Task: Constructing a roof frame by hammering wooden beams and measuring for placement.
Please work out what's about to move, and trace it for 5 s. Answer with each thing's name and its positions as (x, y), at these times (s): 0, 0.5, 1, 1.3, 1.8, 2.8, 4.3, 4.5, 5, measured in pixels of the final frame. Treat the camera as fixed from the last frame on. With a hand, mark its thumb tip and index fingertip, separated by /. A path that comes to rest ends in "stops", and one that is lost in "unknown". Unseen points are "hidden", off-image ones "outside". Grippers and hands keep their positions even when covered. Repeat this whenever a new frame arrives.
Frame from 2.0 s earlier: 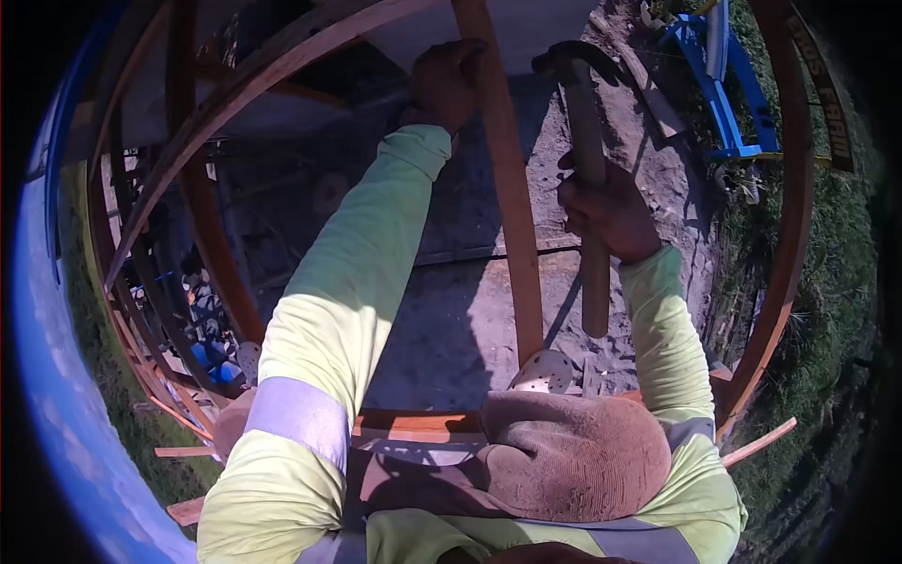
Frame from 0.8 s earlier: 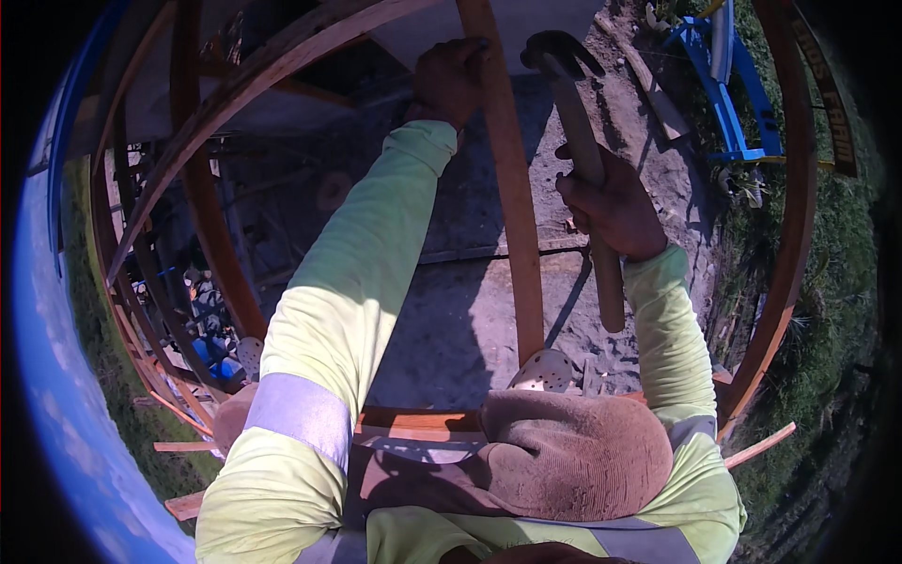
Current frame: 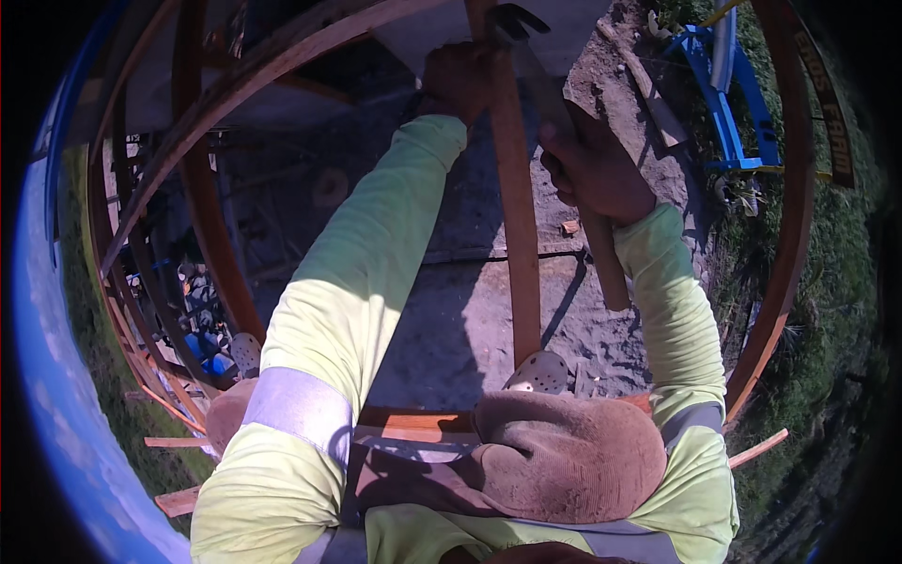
claw hammer with wooden handle: (555, 116) (560, 119) (617, 94) (577, 105) (582, 105) (562, 150) (492, 197) (532, 185) (529, 179)
left hand: (502, 54)/(500, 47) (499, 63)/(494, 55) (502, 61)/(488, 52) (489, 63)/(485, 57) (485, 59)/(479, 54) (462, 56)/(454, 48) (393, 332)/(391, 302) (423, 315)/(420, 289) (439, 312)/(436, 284)
right hand: (544, 130)/(532, 123) (553, 129)/(540, 124) (635, 138)/(593, 98) (578, 126)/(561, 128) (586, 120)/(561, 117) (559, 176)/(552, 161) (498, 227)/(507, 187) (528, 212)/(528, 177) (542, 207)/(539, 176)

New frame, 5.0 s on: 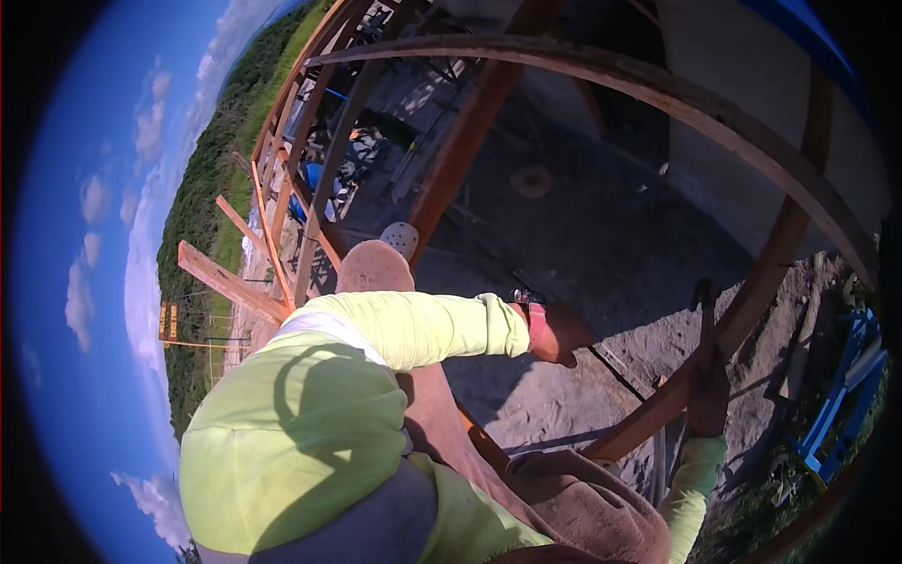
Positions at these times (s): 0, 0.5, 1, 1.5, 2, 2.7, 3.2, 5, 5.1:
claw hammer with wooden handle: (706, 338) (707, 338) (708, 337) (708, 339) (711, 342) (662, 367) (560, 173) outside (504, 17)
left hand: (570, 365)/(585, 343) (572, 368)/(585, 345) (568, 367)/(583, 347) (574, 368)/(585, 347) (578, 371)/(587, 351) (569, 437)/(580, 424) (372, 255)/(375, 246) (241, 298)/(228, 302) (251, 292)/(241, 294)
right hand: (696, 366)/(712, 342) (696, 371)/(714, 344) (695, 367)/(712, 343) (697, 369)/(714, 343) (703, 370)/(718, 345) (654, 401)/(670, 367) (555, 222)/(587, 167) outside (487, 66)/(529, 50)

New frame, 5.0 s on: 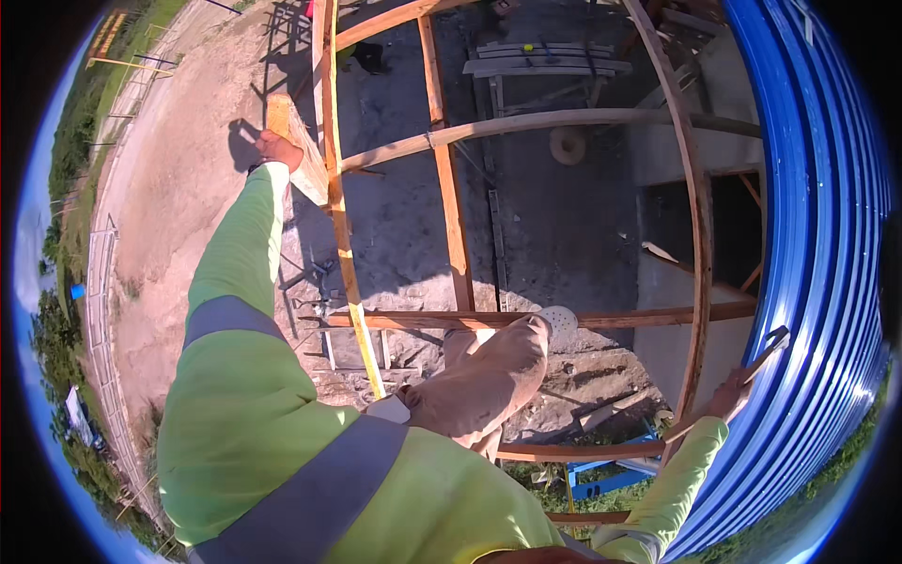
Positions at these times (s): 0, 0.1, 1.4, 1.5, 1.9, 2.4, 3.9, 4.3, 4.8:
claw hammer with wooden handle: (753, 369) (709, 398) (540, 357) (531, 365) (540, 357) (612, 220) (652, 165) (643, 90) (642, 47)
left hand: (297, 144)/(266, 133) (317, 144)/(293, 129) (330, 180)/(306, 163) (328, 177)/(305, 159) (322, 172)/(302, 160) (320, 194)/(314, 200) (386, 26)/(379, 33) outside/(564, 5) (635, 33)/(638, 46)
right hand: (737, 363)/(736, 367) (686, 401)/(694, 403) (516, 365)/(530, 374) (507, 371)/(521, 381) (514, 365)/(526, 376) (592, 233)/(606, 249) (638, 164)/(633, 178) (625, 80)/(622, 87) (640, 35)/(635, 40)

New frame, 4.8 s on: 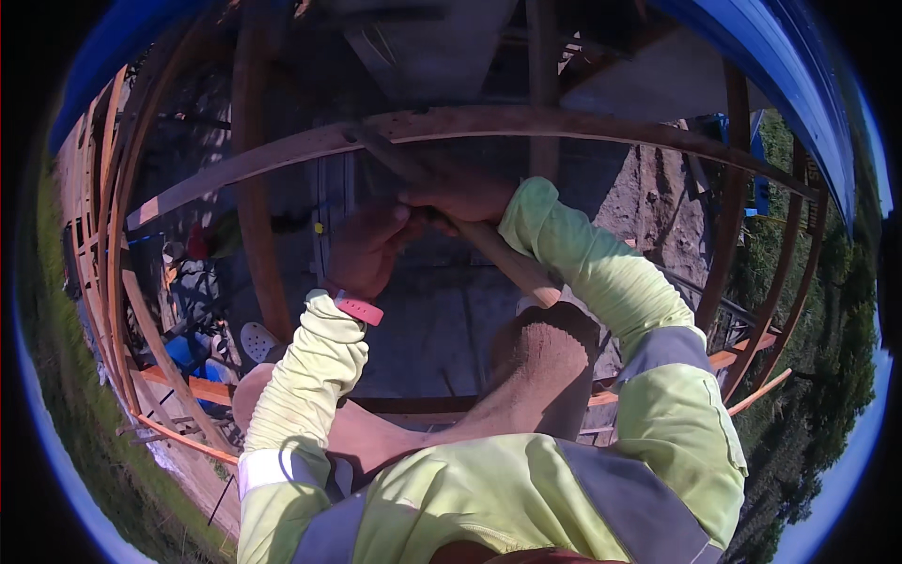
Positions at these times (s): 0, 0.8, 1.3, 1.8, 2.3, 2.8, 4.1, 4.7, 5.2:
claw hammer with wooden handle: (430, 190) (563, 240) (518, 244) (537, 260) (563, 254) (564, 251) (561, 250) (566, 198) (566, 196)
left hand: (410, 211)/(431, 202) (454, 167)/(456, 152) (430, 143)/(434, 141) (473, 168)/(476, 154) (525, 143)/(522, 132) (525, 140)/(523, 131) (527, 141)/(526, 133) (529, 148)/(525, 141) (531, 148)/(527, 143)
right hand: (408, 195)/(408, 196) (548, 261)/(550, 240) (519, 277)/(523, 253) (532, 287)/(532, 274) (551, 279)/(549, 264) (554, 276)/(552, 260) (552, 272)/(548, 258) (571, 213)/(556, 213) (574, 210)/(557, 213)

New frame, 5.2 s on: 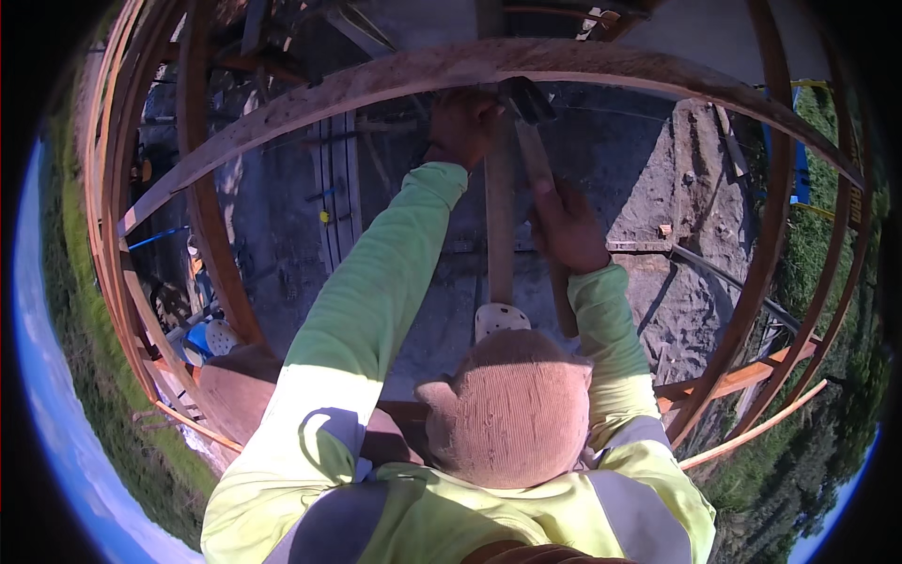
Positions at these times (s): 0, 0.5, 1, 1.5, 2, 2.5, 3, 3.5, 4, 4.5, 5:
claw hammer with wooden handle: (540, 169) (567, 193) (525, 177) (527, 188) (526, 158) (557, 196) (440, 136) (358, 226) (499, 482) (364, 458) hidden
left hand: (501, 114)/(497, 108) (501, 114)/(498, 97) (507, 111)/(500, 104) (503, 111)/(498, 105) (513, 99)/(507, 89) (492, 98)/(485, 78) (447, 108)/(449, 85) (414, 243)/(406, 237) (220, 522)/(226, 475) unknown
right hand: (548, 187)/(533, 192) (581, 210)/(556, 211) (560, 190)/(537, 203) (573, 202)/(543, 203) (541, 192)/(545, 176) (582, 196)/(567, 203) (525, 144)/(534, 124) (522, 201)/(549, 191) (572, 335)/(599, 359) (511, 339)/(549, 363) (257, 230)/(315, 156)

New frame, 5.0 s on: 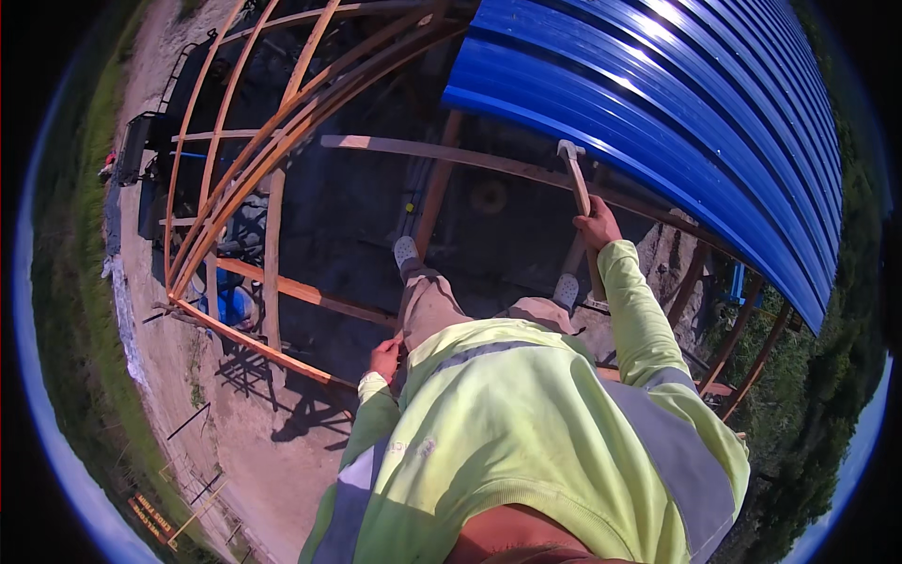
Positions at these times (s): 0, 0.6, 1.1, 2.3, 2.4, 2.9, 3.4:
claw hammer with wooden handle: (581, 195) (537, 88) (548, 97) stops
left hand: (400, 342)/(398, 340) (377, 406)/(379, 404) (369, 389)/(374, 386) (396, 309)/(397, 311) (402, 312)/(404, 314) (393, 304)/(393, 304) (383, 274)/(383, 275)
right hand: (575, 218)/(579, 208) (557, 113)/(558, 113) (557, 195)/(564, 179) (738, 536)/outside (726, 546)/outside (743, 540)/(736, 551) outside/(618, 513)

